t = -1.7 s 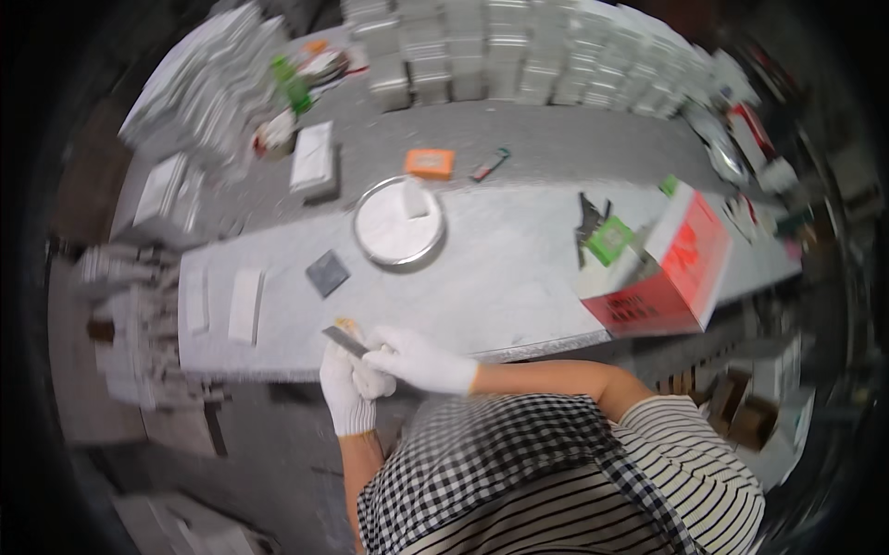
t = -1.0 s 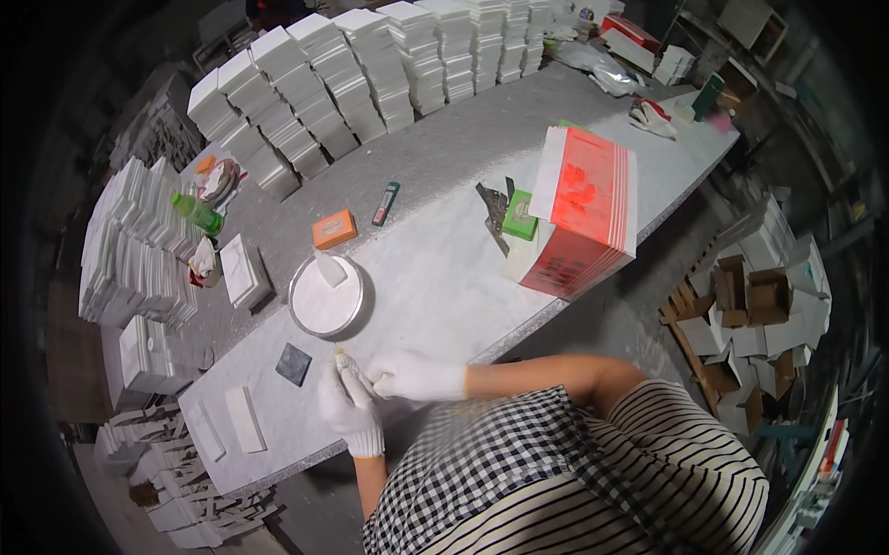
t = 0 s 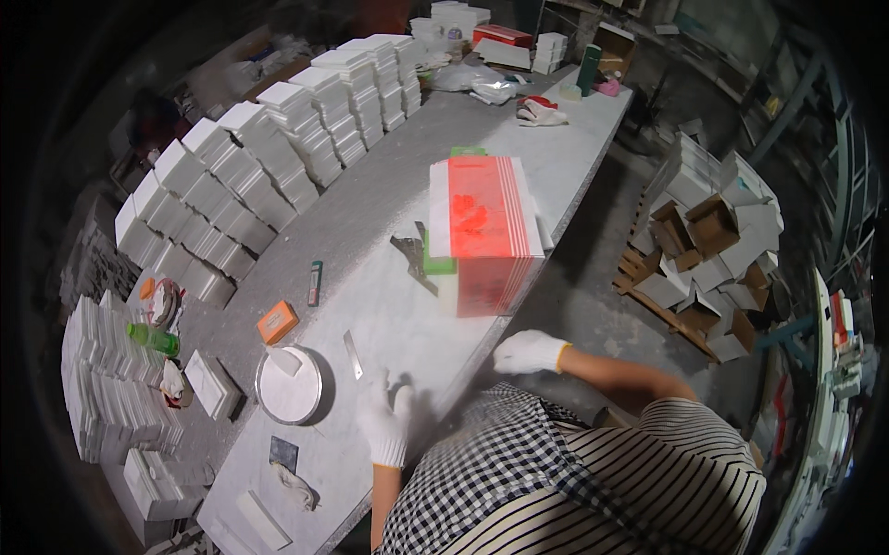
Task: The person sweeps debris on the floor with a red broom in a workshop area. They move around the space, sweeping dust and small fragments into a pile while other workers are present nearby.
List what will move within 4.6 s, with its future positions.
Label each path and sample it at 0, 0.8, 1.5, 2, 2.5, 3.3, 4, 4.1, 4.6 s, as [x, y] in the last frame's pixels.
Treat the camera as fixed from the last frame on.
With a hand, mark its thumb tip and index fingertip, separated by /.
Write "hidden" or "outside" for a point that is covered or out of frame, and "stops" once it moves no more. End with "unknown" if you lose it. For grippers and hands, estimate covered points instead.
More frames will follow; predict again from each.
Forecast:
red and white cardboard box: [485, 233] [459, 238] [480, 194] [495, 174] stops
tarnished snap-off blade: hidden hidden [427, 286] [427, 286] [427, 286] [427, 286] [475, 317] [470, 313] [433, 336]
bunch of dark used blades: [413, 254] [413, 254] [413, 254] [413, 254] [413, 254] [444, 298] [460, 295] stops
left hand: [404, 390]/[383, 371] [487, 313]/[471, 308] [509, 262]/[499, 265] [516, 252]/[511, 248] [406, 280]/[396, 279] [433, 330]/[427, 323] [476, 341]/[469, 324] [485, 341]/[480, 319] [466, 364]/[458, 343]
right hand: [501, 367]/[508, 366] [520, 253]/[538, 220] [531, 223]/[526, 199] [549, 221]/[548, 209] [451, 274]/[441, 260] [466, 303]/[444, 290] [483, 292]/[473, 276] stops

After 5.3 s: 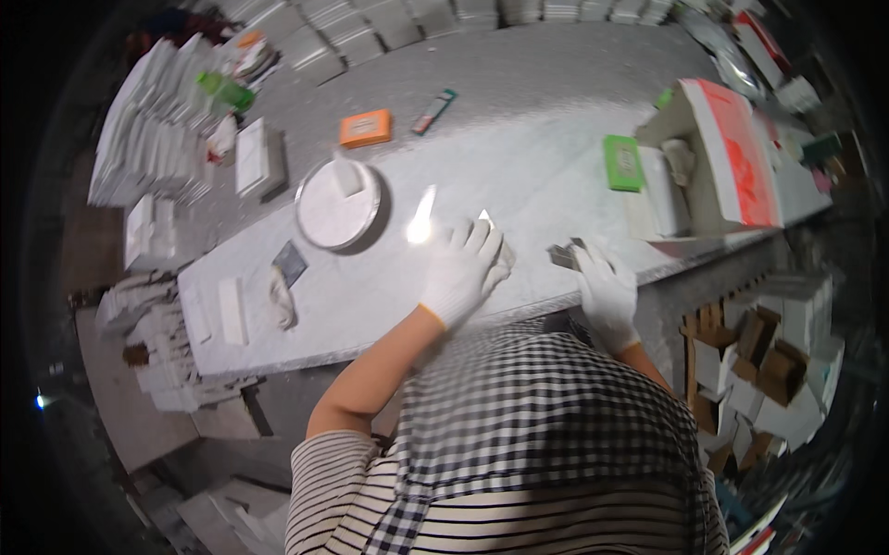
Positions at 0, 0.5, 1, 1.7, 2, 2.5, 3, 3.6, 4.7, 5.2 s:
tarnished snap-off blade: [493, 236] [488, 224] [492, 243] [501, 231] [501, 231] [501, 231] [501, 231] [405, 210] [492, 227] hidden
bunch of dark used blades: [567, 255] [564, 260] [562, 273] [559, 283] [558, 279] [570, 263] [563, 230] [446, 204] [550, 243] [561, 218]
left hand: [502, 269]/[496, 236] [491, 242]/[489, 223] [486, 249]/[480, 222] [423, 229]/[412, 213] [288, 187]/[280, 179] [306, 189]/[301, 186] [289, 202]/[292, 210] [417, 245]/[426, 255] [550, 263]/[521, 235] [506, 188]/[492, 175]
right hand: [582, 272]/[581, 247] [587, 263]/[586, 240] [569, 303]/[578, 255] [581, 296]/[579, 282] [577, 294]/[583, 287] [577, 271]/[582, 263] [565, 245]/[560, 244] [454, 211]/[443, 221] [551, 247]/[533, 231] [567, 239]/[557, 222]

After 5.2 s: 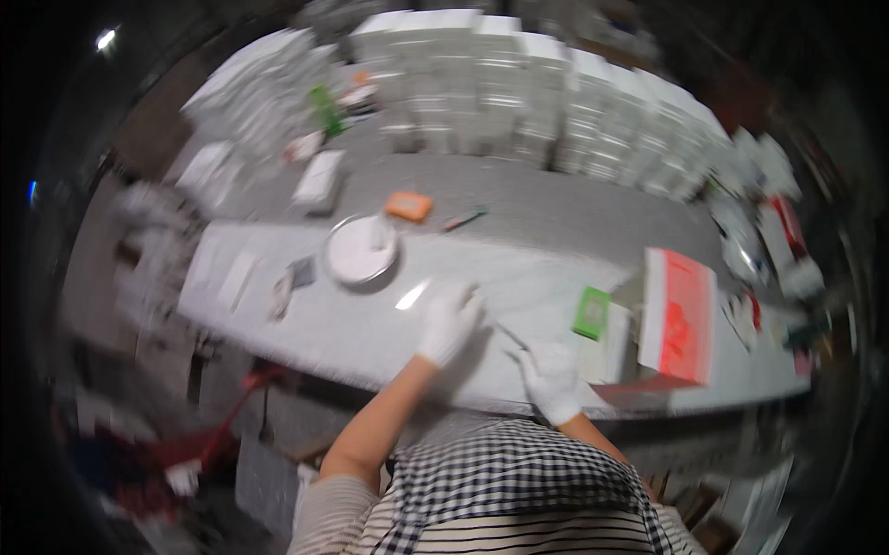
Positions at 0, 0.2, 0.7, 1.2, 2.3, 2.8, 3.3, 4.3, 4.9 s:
bunch of dark used blades: [511, 339] [502, 336] [480, 330] [455, 324] [465, 342] hidden hidden hidden [756, 408]
small white stone piece: hidden hidden hidden hidden hidden [772, 271] [772, 271] [766, 261] [759, 283]
left hand: [475, 300]/[470, 287] [482, 318]/[479, 304] [476, 332]/[473, 315] [441, 294]/[447, 301] [468, 299]/[478, 306] [621, 418]/[611, 417] [750, 451]/[739, 455] [762, 261]/[750, 261] [751, 259]/[751, 257]
right hand: [511, 357]/[509, 342] [507, 354]/[508, 344] [496, 352]/[493, 350] [456, 363]/[450, 349] [475, 358]/[462, 374] [589, 429]/[579, 426] [716, 468]/[704, 468] [754, 418]/[744, 423] [756, 413]/[746, 418]

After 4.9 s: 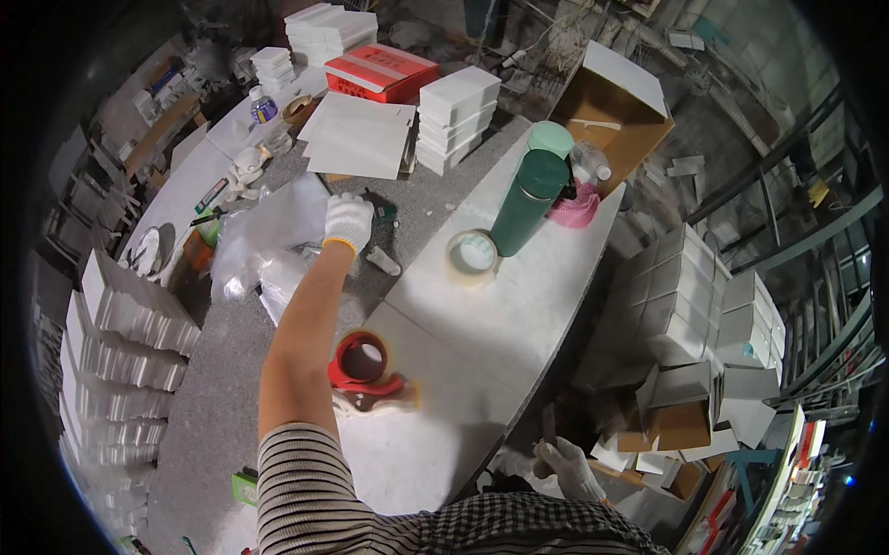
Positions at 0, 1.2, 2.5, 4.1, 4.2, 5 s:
bunch of dark used blades: [547, 425] [404, 543] outside stops
teal plastic blade case: [368, 203] outside outside outside stops
left hand: [364, 219]/[364, 212] outside outside outside outside outside
right hand: [546, 444]/[539, 452] [426, 549]/[424, 547] outside outside outside outside

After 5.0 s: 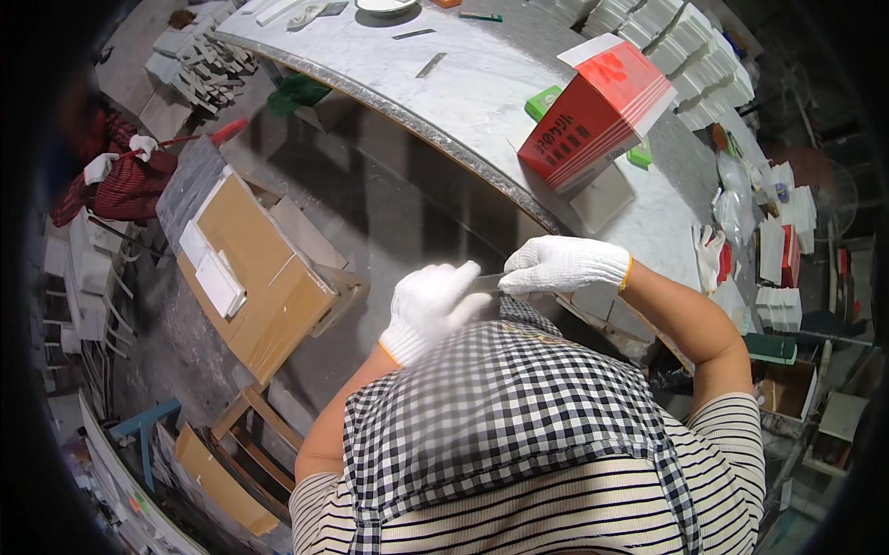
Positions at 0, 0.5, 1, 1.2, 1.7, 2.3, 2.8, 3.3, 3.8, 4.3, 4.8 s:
teal plastic blade case: [472, 293] [467, 297] [466, 300] [466, 300] [466, 300] [460, 295] [445, 278] [420, 280] [403, 270] [406, 294] [392, 282]
small teal case cap: hidden hidden hidden hidden hidden hidden [484, 226] [433, 220] [439, 234] [432, 267] [412, 268]
left hand: [485, 299]/[471, 276] [488, 310]/[473, 272] [486, 309]/[475, 281] [488, 310]/[475, 279] [487, 310]/[475, 281] [486, 306]/[474, 277] [467, 290]/[453, 256] [449, 286]/[421, 240] [425, 287]/[411, 253] [421, 308]/[410, 277] [408, 297]/[395, 273]
right hand: [505, 286]/[525, 297] [505, 299]/[524, 297] [504, 303]/[530, 312] [505, 303]/[532, 313] [511, 303]/[536, 314] [479, 277]/[506, 284] [501, 256]/[495, 251] [435, 256]/[443, 243] [440, 263]/[455, 249] [443, 277]/[428, 252] [425, 269]/[412, 250]

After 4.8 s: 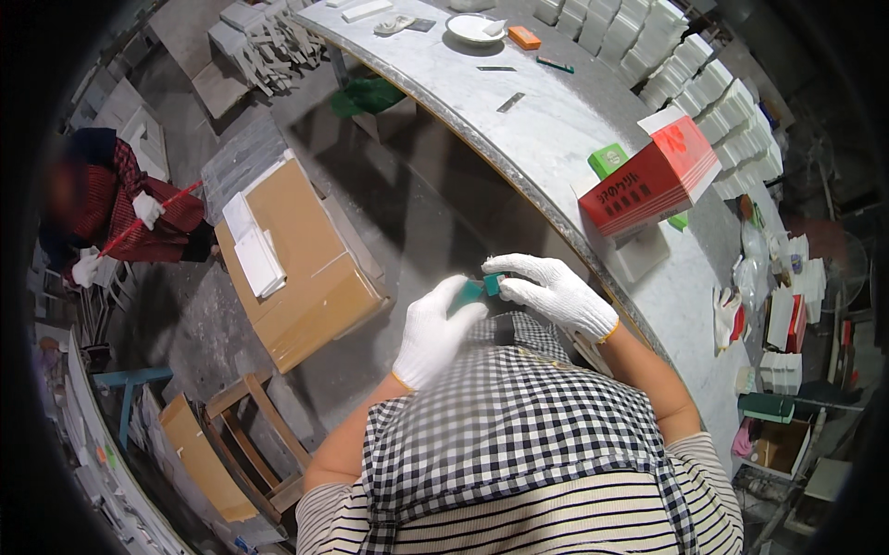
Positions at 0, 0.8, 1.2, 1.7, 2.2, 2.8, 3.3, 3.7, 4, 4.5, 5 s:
teal plastic blade case: [469, 293] [465, 295] [474, 301] [464, 300] [429, 293] [392, 255] [366, 198] [355, 203] [368, 159] [357, 109] [348, 104]
small teal case cap: [492, 283] [495, 271] [490, 263] [478, 274] [452, 267] [404, 231] [368, 189] hidden hidden hidden hidden
left hand: [485, 308]/[471, 285] [481, 310]/[467, 284] [487, 315]/[475, 288] [473, 318]/[462, 283] [440, 308]/[425, 275] [404, 265]/[388, 244] [377, 218]/[353, 201] [362, 206]/[327, 190] [328, 251]/[299, 253] [339, 263]/[313, 267] [341, 262]/[315, 283]
right hand: [506, 285]/[492, 267] [498, 281]/[492, 271] [495, 264]/[487, 254] [480, 276]/[477, 267] [452, 273]/[447, 263] [404, 233]/[400, 232] [369, 194]/[363, 199] [364, 184]/[362, 192] [390, 154]/[388, 158] [369, 112]/[369, 111] [352, 103]/[352, 103]

